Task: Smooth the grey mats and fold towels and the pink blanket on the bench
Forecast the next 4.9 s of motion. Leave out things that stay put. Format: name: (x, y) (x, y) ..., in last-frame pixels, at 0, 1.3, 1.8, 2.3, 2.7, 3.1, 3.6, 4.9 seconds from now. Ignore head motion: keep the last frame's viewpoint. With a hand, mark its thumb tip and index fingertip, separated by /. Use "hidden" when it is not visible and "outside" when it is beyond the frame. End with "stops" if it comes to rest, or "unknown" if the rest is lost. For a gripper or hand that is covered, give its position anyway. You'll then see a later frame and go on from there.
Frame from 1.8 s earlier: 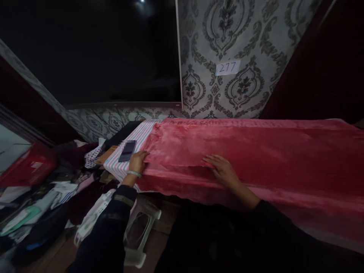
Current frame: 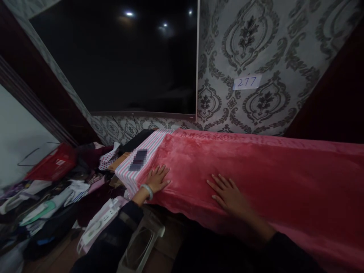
pink plush blanket: (262, 178) (264, 178) (260, 175) (272, 179) (272, 179) (272, 179) (272, 179) hidden
left hand: (169, 181)/(169, 170) (170, 133)/(168, 136) (170, 134)/(166, 135) unknown
right hand: (213, 195)/(206, 182) (262, 152)/(263, 146) (261, 154)/(261, 148) (262, 151)/(262, 147) (288, 187)/(282, 175) (293, 206)/(287, 189) (268, 216)/(261, 198) (227, 209)/(220, 193)

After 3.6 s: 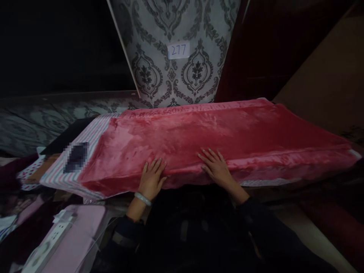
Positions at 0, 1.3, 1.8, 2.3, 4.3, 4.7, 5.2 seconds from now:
pink plush blanket: (205, 139) hidden (205, 138) (207, 138) (215, 137) (213, 138) (216, 135)
right hand: (201, 164)/(197, 154) (177, 171)/(171, 161) (175, 171)/(169, 160) (188, 152)/(184, 145) (184, 114)/(188, 106) (189, 115)/(191, 107) (174, 123)/(178, 117)

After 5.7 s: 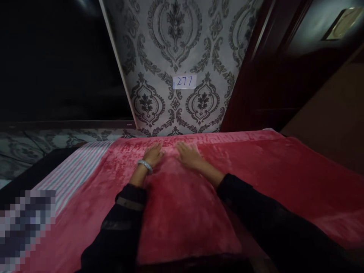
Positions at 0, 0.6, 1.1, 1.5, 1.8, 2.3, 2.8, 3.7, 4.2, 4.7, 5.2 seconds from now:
pink plush blanket: (236, 178) (236, 178) (238, 181) (241, 182) (243, 183) (243, 180) (242, 181) (231, 180) stops
left hand: (164, 153)/(165, 146) (169, 167)/(168, 158) (173, 218)/(173, 194) (175, 219)/(175, 197) (176, 226)/(175, 203) (182, 233)/(182, 211) (181, 233)/(184, 211) (167, 179)/(168, 163) (174, 184)/(172, 170) (169, 173)/(169, 161) (170, 163)/(169, 155)
right hand: (177, 157)/(176, 147) (198, 167)/(197, 158) (209, 194)/(210, 173) (214, 196)/(213, 172) (217, 208)/(213, 178) (222, 207)/(219, 184) (210, 182)/(213, 167) (179, 172)/(176, 158) (192, 171)/(197, 160) (185, 160)/(186, 148) (182, 154)/(186, 146)

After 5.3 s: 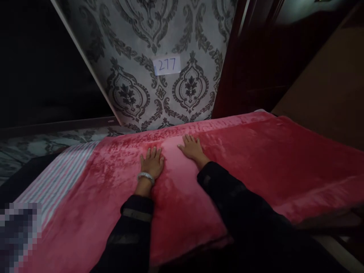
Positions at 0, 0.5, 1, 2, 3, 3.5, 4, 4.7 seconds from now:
left hand: (162, 157)/(160, 149) (163, 155)/(160, 148) (179, 217)/(174, 196) (185, 219)/(173, 194) (177, 185)/(170, 166) (178, 186)/(170, 170) (177, 185)/(169, 168) (165, 156)/(161, 147)
right hand: (179, 145)/(183, 137) (186, 161)/(187, 148) (185, 202)/(181, 182) (213, 213)/(208, 190) (183, 183)/(178, 170) unknown

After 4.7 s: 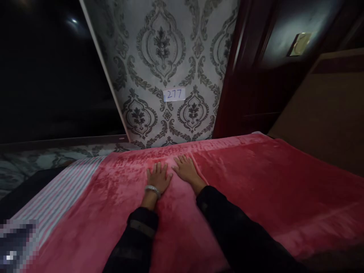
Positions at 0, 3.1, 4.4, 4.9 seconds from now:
pink plush blanket: (227, 193) (239, 179) (228, 188) (225, 187)
left hand: (170, 173)/(166, 164) (214, 181)/(210, 170) (229, 148)/(215, 135) unknown
right hand: (173, 166)/(175, 158) (294, 168)/(295, 174) (293, 208)/(278, 192) (277, 215)/(262, 199)

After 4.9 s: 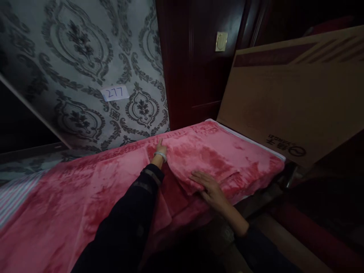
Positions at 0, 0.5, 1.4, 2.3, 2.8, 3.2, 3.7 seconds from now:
right hand: (198, 188)/(188, 179) (199, 196)/(185, 186) (188, 140)/(187, 136) (195, 157)/(192, 149) (214, 153)/(213, 146) (210, 168)/(207, 159) (215, 169)/(213, 161)

